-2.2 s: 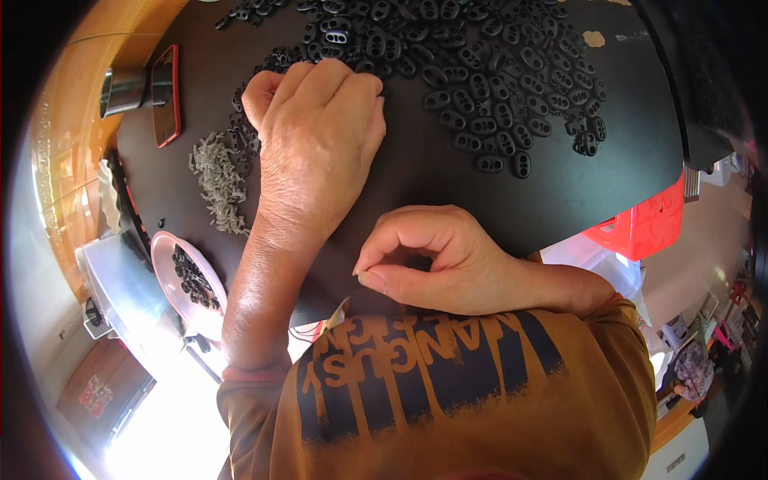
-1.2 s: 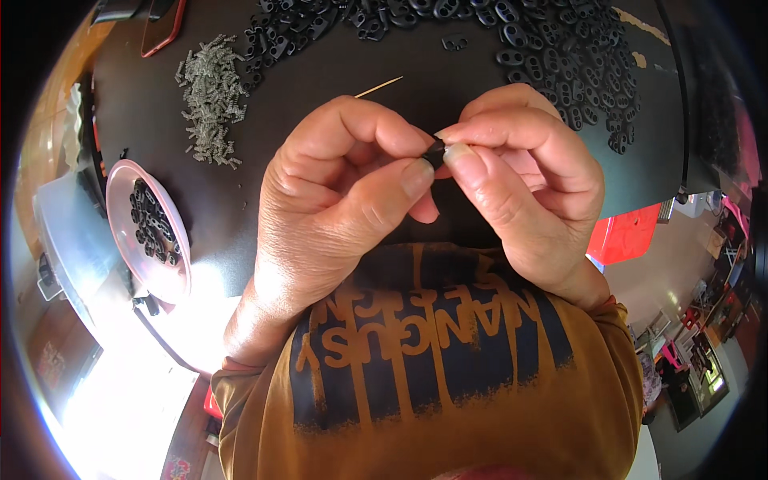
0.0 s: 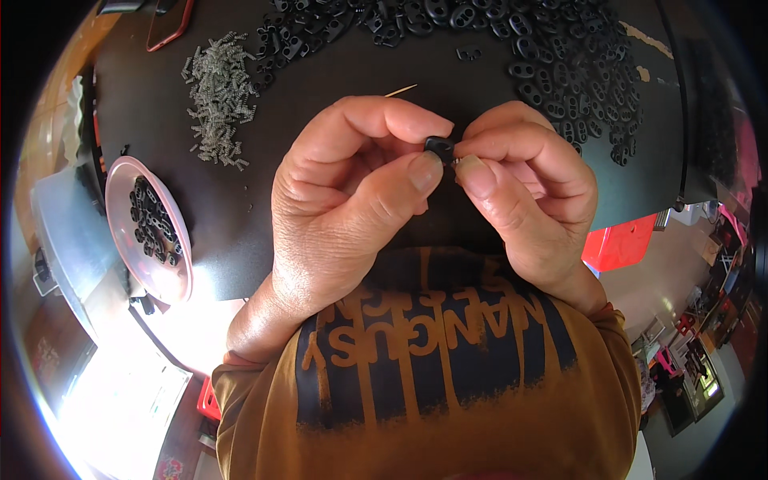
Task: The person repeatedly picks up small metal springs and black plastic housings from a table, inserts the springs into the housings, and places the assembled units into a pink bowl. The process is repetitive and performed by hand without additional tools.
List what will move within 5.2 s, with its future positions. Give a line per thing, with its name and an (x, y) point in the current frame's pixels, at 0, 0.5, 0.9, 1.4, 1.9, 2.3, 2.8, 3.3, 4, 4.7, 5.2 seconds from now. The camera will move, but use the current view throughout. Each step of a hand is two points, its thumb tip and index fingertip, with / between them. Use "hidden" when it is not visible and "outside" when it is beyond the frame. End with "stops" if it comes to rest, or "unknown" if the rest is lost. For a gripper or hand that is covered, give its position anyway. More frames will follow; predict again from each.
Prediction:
black plastic cord-lock plunger: (439, 150) (440, 155) (441, 170) (291, 214) (290, 215) (283, 213) (284, 209) (285, 210) (329, 202) (333, 174) (331, 163)
small metal spring: (456, 161) (454, 160) (380, 183) (307, 210) (306, 216) (301, 216) (300, 211) (302, 211) (353, 204) (355, 176) (354, 166)
black oval plastic housing: hidden hidden hidden hidden hidden hidden hidden (524, 48) (422, 160) (371, 153) (355, 166)
left hand: (430, 164)/(432, 120) (426, 171)/(431, 134) (425, 189)/(430, 158) (296, 222)/(283, 199) (291, 226)/(282, 203) (285, 224)/(277, 200) (281, 219)/(278, 198) (285, 220)/(276, 195) (305, 211)/(318, 156) (314, 179)/(330, 133) (314, 174)/(321, 132)
right hand: (474, 174)/(462, 159) (466, 172)/(460, 154) (453, 182)/(450, 163) (403, 115)/(379, 79) (339, 58)/(306, 44) (519, 26)/(504, 1) (568, 53)/(577, 38) (532, 58)/(541, 50) (461, 158)/(405, 115) (411, 135)/(367, 133) (397, 175)/(355, 120)

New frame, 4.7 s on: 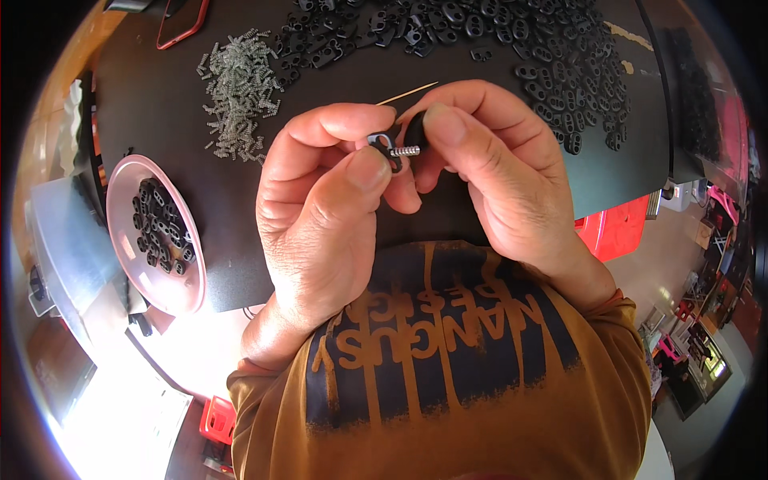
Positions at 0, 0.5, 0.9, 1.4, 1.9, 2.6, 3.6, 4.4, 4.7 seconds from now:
small metal spring: (406, 151) (397, 147) (394, 149) hidden hidden hidden (410, 139) (401, 136) (402, 140)
black oval plastic housing: (416, 132) (416, 136) (410, 135) (411, 133) (416, 126) (412, 131) (428, 102) (414, 117) (410, 125)
left hand: (367, 153)/(380, 113) (360, 154)/(362, 116) (361, 158)/(360, 122) (378, 177)/(372, 113) (389, 177)/(381, 109) (395, 173)/(379, 112) (384, 146)/(371, 122) (377, 147)/(369, 119) (384, 152)/(376, 115)
right hand: (456, 114)/(410, 116) (459, 140)/(415, 97) (430, 153)/(409, 105) (442, 146)/(415, 106) (443, 154)/(418, 100) (441, 146)/(411, 104) (468, 109)/(432, 72) (443, 133)/(418, 92) (442, 143)/(412, 105)

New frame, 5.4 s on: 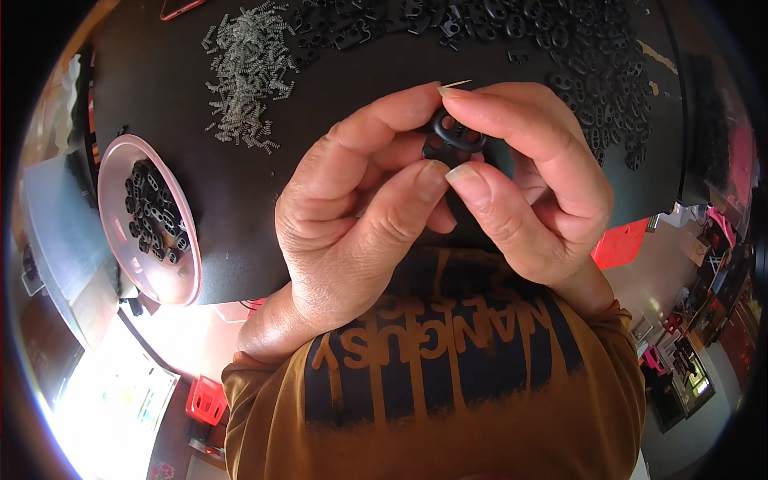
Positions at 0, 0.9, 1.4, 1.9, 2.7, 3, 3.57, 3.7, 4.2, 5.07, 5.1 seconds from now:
black plastic cord-lock plunger: (442, 151) (455, 157) (454, 162) hidden hidden hidden hidden hidden hidden hidden hidden
black oval plastic housing: (457, 131) (460, 133) (458, 146) (453, 156) hidden hidden hidden hidden hidden hidden hidden
small metal spring: hidden hidden hidden hidden (371, 124) (371, 124) hidden hidden hidden (484, 181) (485, 182)
left hand: (440, 180)/(418, 91) (437, 202)/(436, 106) (438, 205)/(433, 122) (435, 191)/(428, 124) (319, 171)/(322, 147) (354, 140)/(360, 122) (358, 128)/(368, 121) (361, 128)/(371, 123) (425, 161)/(439, 167) (513, 70)/(514, 58) (509, 67)/(507, 58)
right hand: (468, 173)/(451, 101) (479, 179)/(445, 94) (479, 181)/(442, 113) (473, 184)/(439, 119) (406, 253)/(397, 241) (412, 245)/(404, 230) (448, 189)/(435, 175) (459, 178)/(441, 171) (481, 154)/(449, 170) (533, 170)/(516, 184) (534, 168)/(518, 183)

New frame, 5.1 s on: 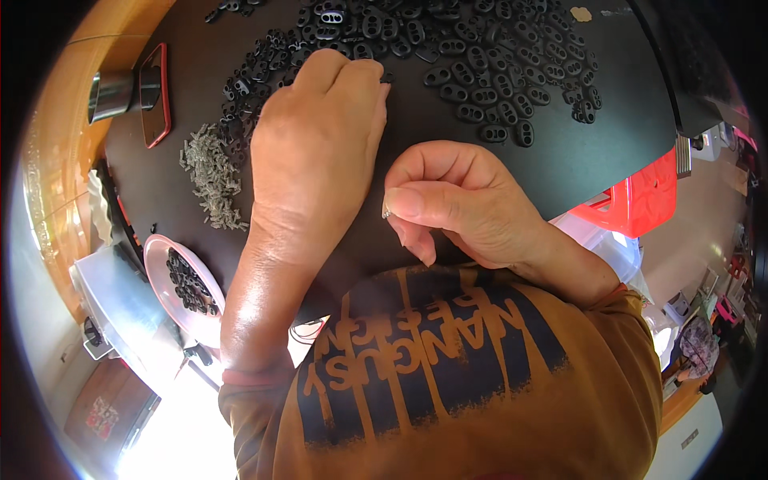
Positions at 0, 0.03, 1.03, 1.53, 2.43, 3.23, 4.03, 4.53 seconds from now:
small metal spring: (386, 210) (388, 211) (384, 187) (368, 195) (359, 206) (339, 205) (325, 208) (307, 203)
black plastic cord-lock plunger: hidden hidden (353, 193) (341, 203) (336, 209) (309, 218) (287, 229) (267, 229)
black oval plastic housing: hidden hidden hidden hidden hidden (416, 75) (300, 200) (315, 217)
left hand: (375, 99)/(367, 89) (378, 95)/(369, 89) (338, 202)/(341, 169) (330, 215)/(328, 189) (332, 219)/(325, 204) (297, 222)/(300, 208) (279, 236)/(279, 223) (258, 240)/(263, 223)
right hand: (395, 194)/(391, 211) (396, 192)/(392, 209) (388, 175)/(380, 186) (362, 192)/(359, 196) (366, 210)/(356, 190) (423, 80)/(423, 67) (308, 201)/(289, 170) (337, 226)/(299, 208)

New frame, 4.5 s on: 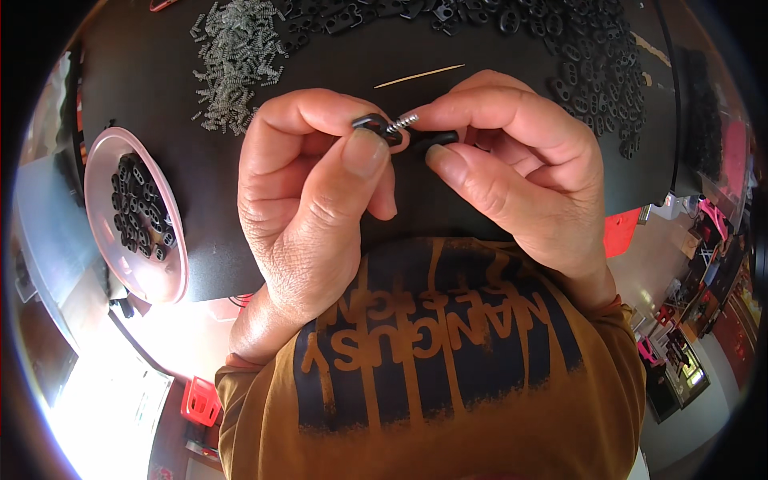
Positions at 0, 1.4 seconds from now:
small metal spring: (402, 122) (426, 129)
black plastic cord-lock plunger: (377, 128) (405, 135)
black oval plastic housing: (434, 140) (449, 116)
left hand: (356, 140)/(364, 119) (393, 139)/(393, 123)
right hand: (453, 163)/(425, 120) (485, 117)/(433, 77)

